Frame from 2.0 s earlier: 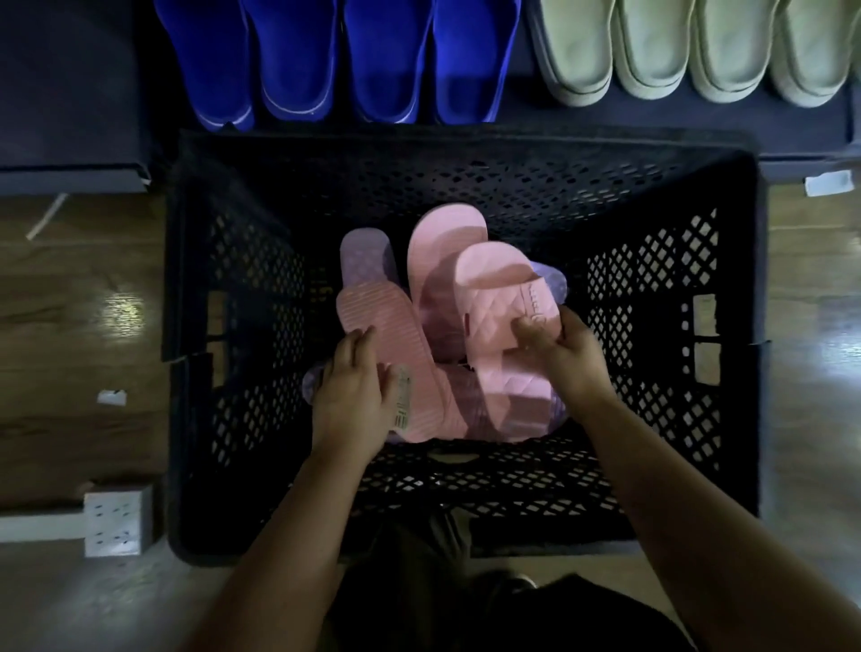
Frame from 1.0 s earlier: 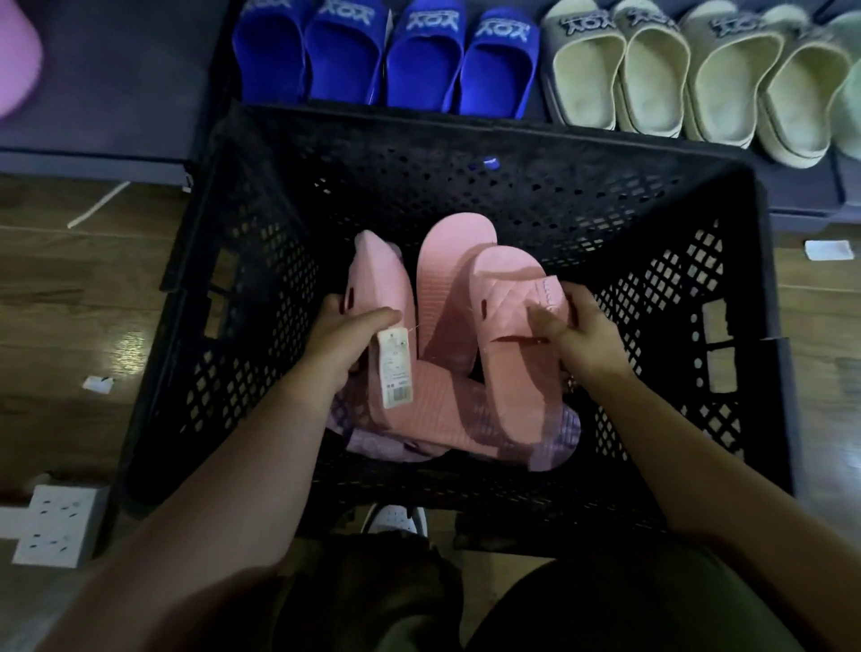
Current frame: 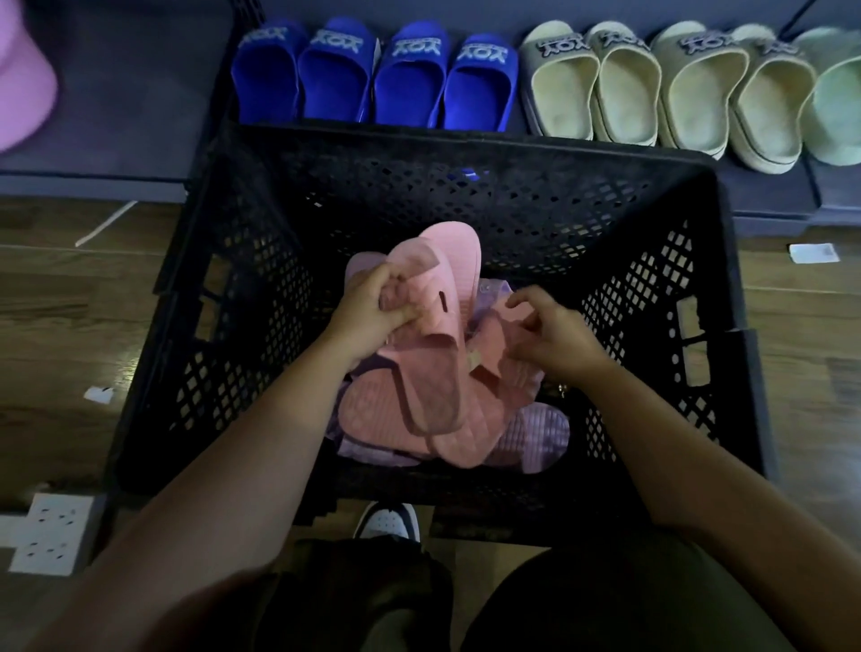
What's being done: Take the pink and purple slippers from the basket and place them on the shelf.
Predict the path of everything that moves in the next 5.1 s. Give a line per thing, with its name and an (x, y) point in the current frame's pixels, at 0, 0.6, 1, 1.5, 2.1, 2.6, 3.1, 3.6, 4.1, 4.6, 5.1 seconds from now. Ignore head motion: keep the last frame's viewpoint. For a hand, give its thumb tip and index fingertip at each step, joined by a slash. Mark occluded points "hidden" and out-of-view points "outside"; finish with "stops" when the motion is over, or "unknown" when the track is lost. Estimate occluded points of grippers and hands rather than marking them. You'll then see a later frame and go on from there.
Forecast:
pink quilted slipper: (492, 383) (533, 392) (605, 335) (600, 326) (597, 324) (597, 324) (598, 321) (598, 325) (597, 325) (626, 266) hidden
pink quilted slipper: (428, 333) (499, 328) (553, 315) (550, 312) (546, 313) (546, 312) (547, 312) (548, 312) (549, 314) (565, 261) outside
pink quilted slipper: (393, 410) (393, 410) (434, 418) (386, 335) (382, 352) (377, 363) (377, 363) (377, 363) (359, 324) (316, 272) outside
pink quilted slipper: (456, 266) (456, 266) (456, 266) (456, 266) (456, 266) (456, 266) (447, 315) (432, 343) (401, 382) (399, 349) outside
left hand: (422, 310)/(407, 280) (435, 279)/(430, 276) (404, 392)/(402, 369) (324, 280)/(370, 283) (368, 330)/(361, 305) (408, 277)/(398, 260) (415, 314)/(433, 287) (412, 324)/(404, 311) (353, 357)/(385, 340) (343, 316)/(359, 303) outside
right hand: (509, 349)/(507, 307) (520, 292)/(521, 291) (565, 288)/(581, 276) (558, 292)/(569, 272) (554, 291)/(567, 271) (553, 292)/(567, 269) (552, 292)/(568, 269) (555, 292)/(571, 271) (554, 291)/(570, 271) (577, 245)/(592, 235) outside

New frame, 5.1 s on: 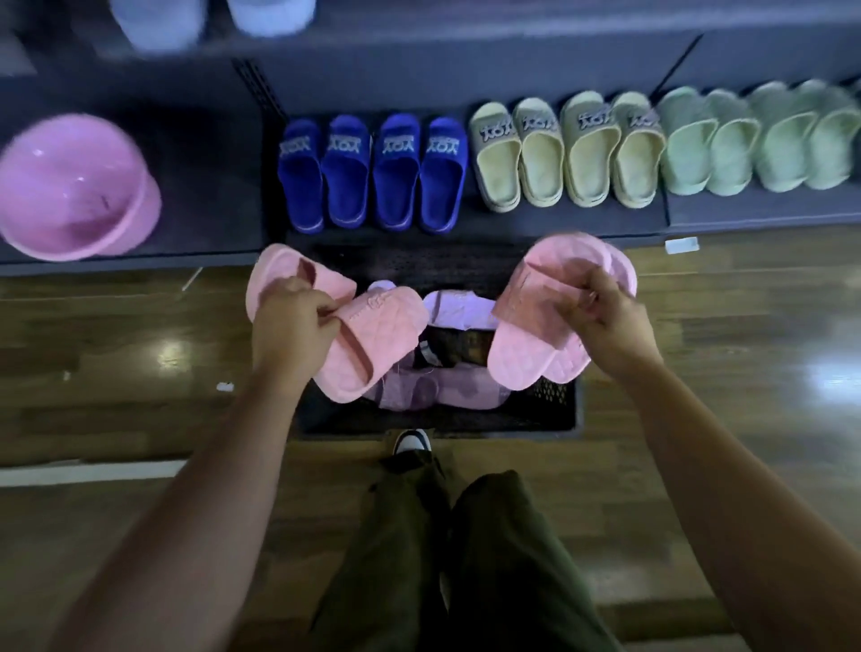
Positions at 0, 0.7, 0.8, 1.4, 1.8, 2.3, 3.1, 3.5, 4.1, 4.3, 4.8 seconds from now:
pink quilted slipper: (592, 312) outside outside hidden outside outside outside outside stops
pink quilted slipper: (542, 309) outside outside hidden outside outside outside outside stops
pink quilted slipper: (299, 285) outside outside outside outside outside outside outside outside outside outside
pink quilted slipper: (373, 339) outside outside outside outside outside outside outside outside outside outside
left hand: (331, 317)/(332, 304) outside outside outside outside outside outside outside outside outside outside
right hand: (559, 303)/(569, 281) outside outside unknown

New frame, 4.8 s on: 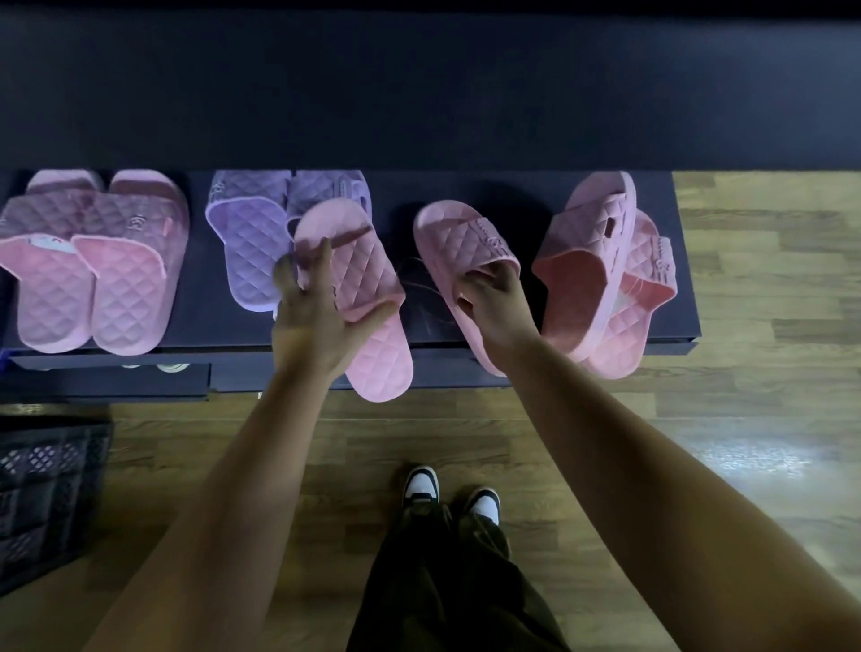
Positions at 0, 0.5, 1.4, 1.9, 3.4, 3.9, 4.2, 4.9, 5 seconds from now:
pink quilted slipper: (635, 296) (635, 296) (635, 296) (623, 288) (648, 245) (689, 252) (746, 292) hidden hidden
pink quilted slipper: (589, 263) (589, 263) (589, 263) (603, 256) (557, 232) (552, 239) (552, 239) (552, 239) hidden
pink quilted slipper: (355, 296) (413, 239) (407, 248) stops
pink quilted slipper: (471, 276) (496, 259) (482, 253) stops
left hand: (395, 307)/(330, 242) (390, 237)/(377, 172) (494, 247)/(496, 244) (601, 250)/(600, 278) (594, 324)/(564, 271) (585, 318)/(565, 299) (485, 418)/(458, 379) unknown
right hand: (454, 281)/(465, 268) (468, 264)/(485, 243) (609, 242)/(597, 228) (664, 282)/(660, 280) (653, 292)/(659, 255) (659, 305)/(651, 282) (570, 358)/(546, 314) outside outside

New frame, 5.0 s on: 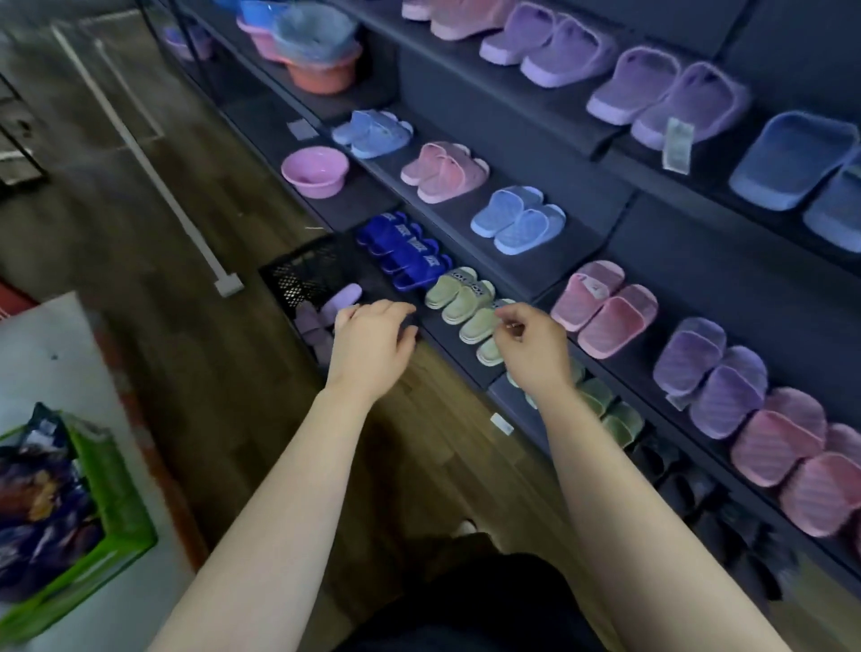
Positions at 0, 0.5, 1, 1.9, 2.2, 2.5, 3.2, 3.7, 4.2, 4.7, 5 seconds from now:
purple quilted slipper: hidden hidden (328, 347) (328, 347) (328, 347) (328, 347) (328, 347) (332, 347) (339, 333) (332, 327) (336, 315)
left hand: (410, 320)/(411, 302) (315, 177)/(319, 166) (293, 139)/(302, 137) (322, 252)/(327, 252) (328, 288)/(331, 289) (339, 296)/(343, 297) (338, 300)/(342, 300) (339, 299)/(345, 299) (338, 296)/(343, 296) (335, 290)/(339, 290) (334, 285)/(339, 286)
right hand: (498, 328)/(493, 316) (385, 198)/(385, 193) (351, 160)/(354, 159) (351, 283)/(354, 283) (358, 318)/(362, 317) (369, 331)/(379, 330) (359, 343)/(363, 344) (337, 345)/(346, 345) (339, 348)/(356, 332) (330, 334)/(337, 334) (331, 317)/(334, 320)

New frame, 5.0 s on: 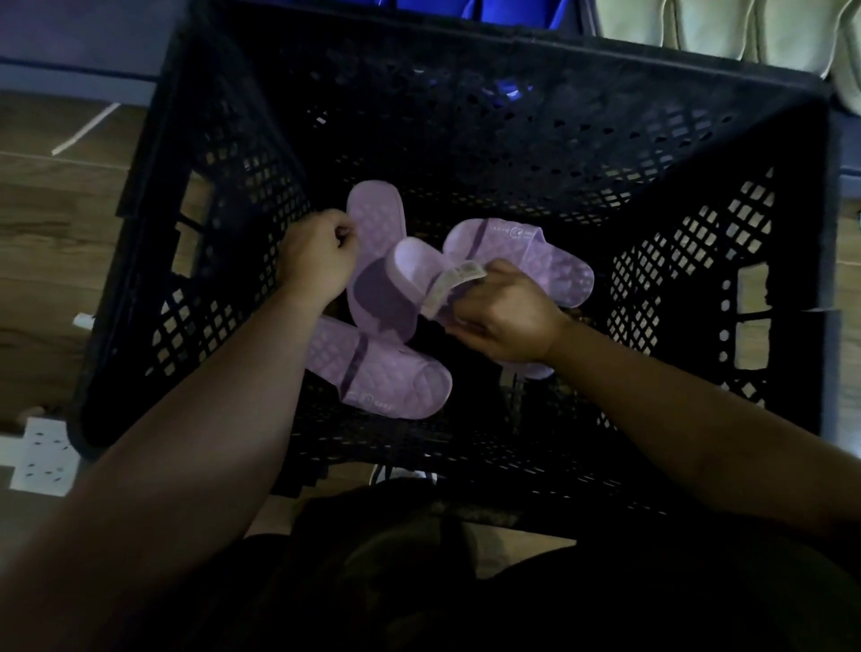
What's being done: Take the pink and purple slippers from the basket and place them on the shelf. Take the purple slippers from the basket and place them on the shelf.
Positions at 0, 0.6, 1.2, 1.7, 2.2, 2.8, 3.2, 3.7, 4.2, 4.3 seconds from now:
purple quilted slipper: (381, 259) (381, 259) (381, 259) (381, 259) (381, 259) (374, 255) (426, 269) (409, 287) (362, 228) (363, 236)
purple quilted slipper: (518, 261) (518, 261) (518, 261) (518, 261) (518, 261) (518, 261) (515, 246) (521, 240) (536, 218) (536, 219)
purple quilted slipper: (464, 307) (433, 330) (501, 349) (517, 368) (481, 381) (496, 384) stops
purple quilted slipper: (377, 368) (366, 367) (416, 313) (561, 280) (532, 299) stops
left hand: (346, 230)/(351, 220) (333, 219)/(336, 212) (333, 192)/(342, 187) (381, 200)/(388, 189) (370, 249)/(346, 237) (376, 252)/(344, 233) (398, 294)/(396, 250) (405, 247)/(410, 272) (363, 254)/(354, 194) (368, 254)/(341, 178)
right hand: (451, 325)/(463, 323) (392, 366)/(370, 330) (438, 323)/(449, 312) (549, 317)/(540, 316) (512, 346)/(515, 350) (559, 259)/(555, 274) (529, 234)/(522, 244) (534, 235)/(523, 237) (565, 209)/(585, 199) (559, 213)/(583, 203)

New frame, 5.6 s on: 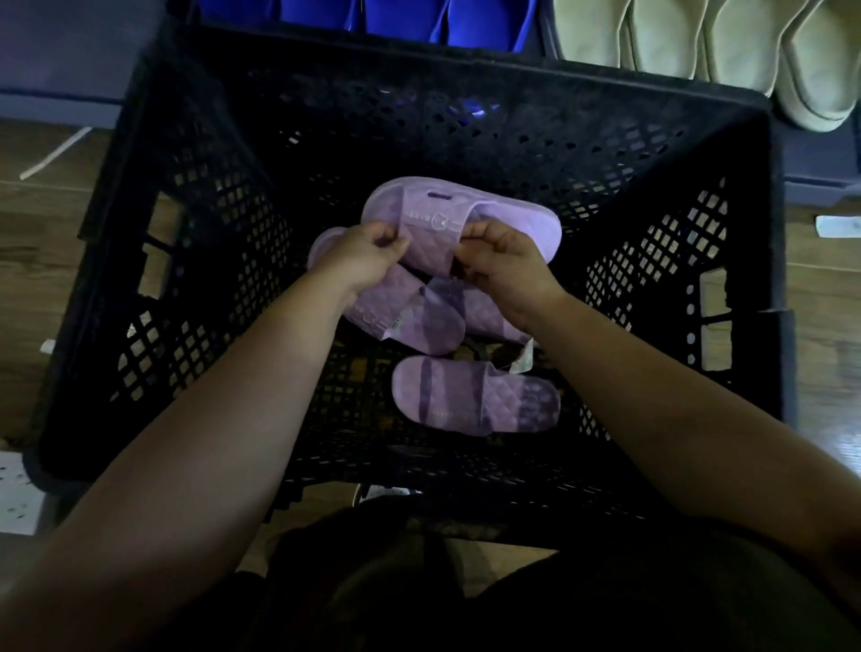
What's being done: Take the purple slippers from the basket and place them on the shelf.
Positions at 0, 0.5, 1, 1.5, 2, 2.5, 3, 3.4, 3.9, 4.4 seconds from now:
purple quilted slipper: (390, 296) (319, 275) (306, 258) outside hidden hidden hidden hidden hidden hidden
purple quilted slipper: (460, 227) (384, 216) (366, 191) hidden hidden hidden hidden hidden hidden hidden
purple quilted slipper: (476, 397) (476, 397) (477, 366) (588, 307) hidden hidden hidden hidden hidden hidden
purple quilted slipper: (487, 312) (487, 312) (493, 290) hidden hidden hidden hidden hidden hidden hidden
left hand: (407, 233)/(405, 234) (337, 210)/(331, 218) (324, 196)/(312, 202) outside unknown
right hand: (457, 251)/(455, 241) (482, 341)/(494, 339) (481, 314)/(483, 325) (646, 193)/(639, 226) unknown

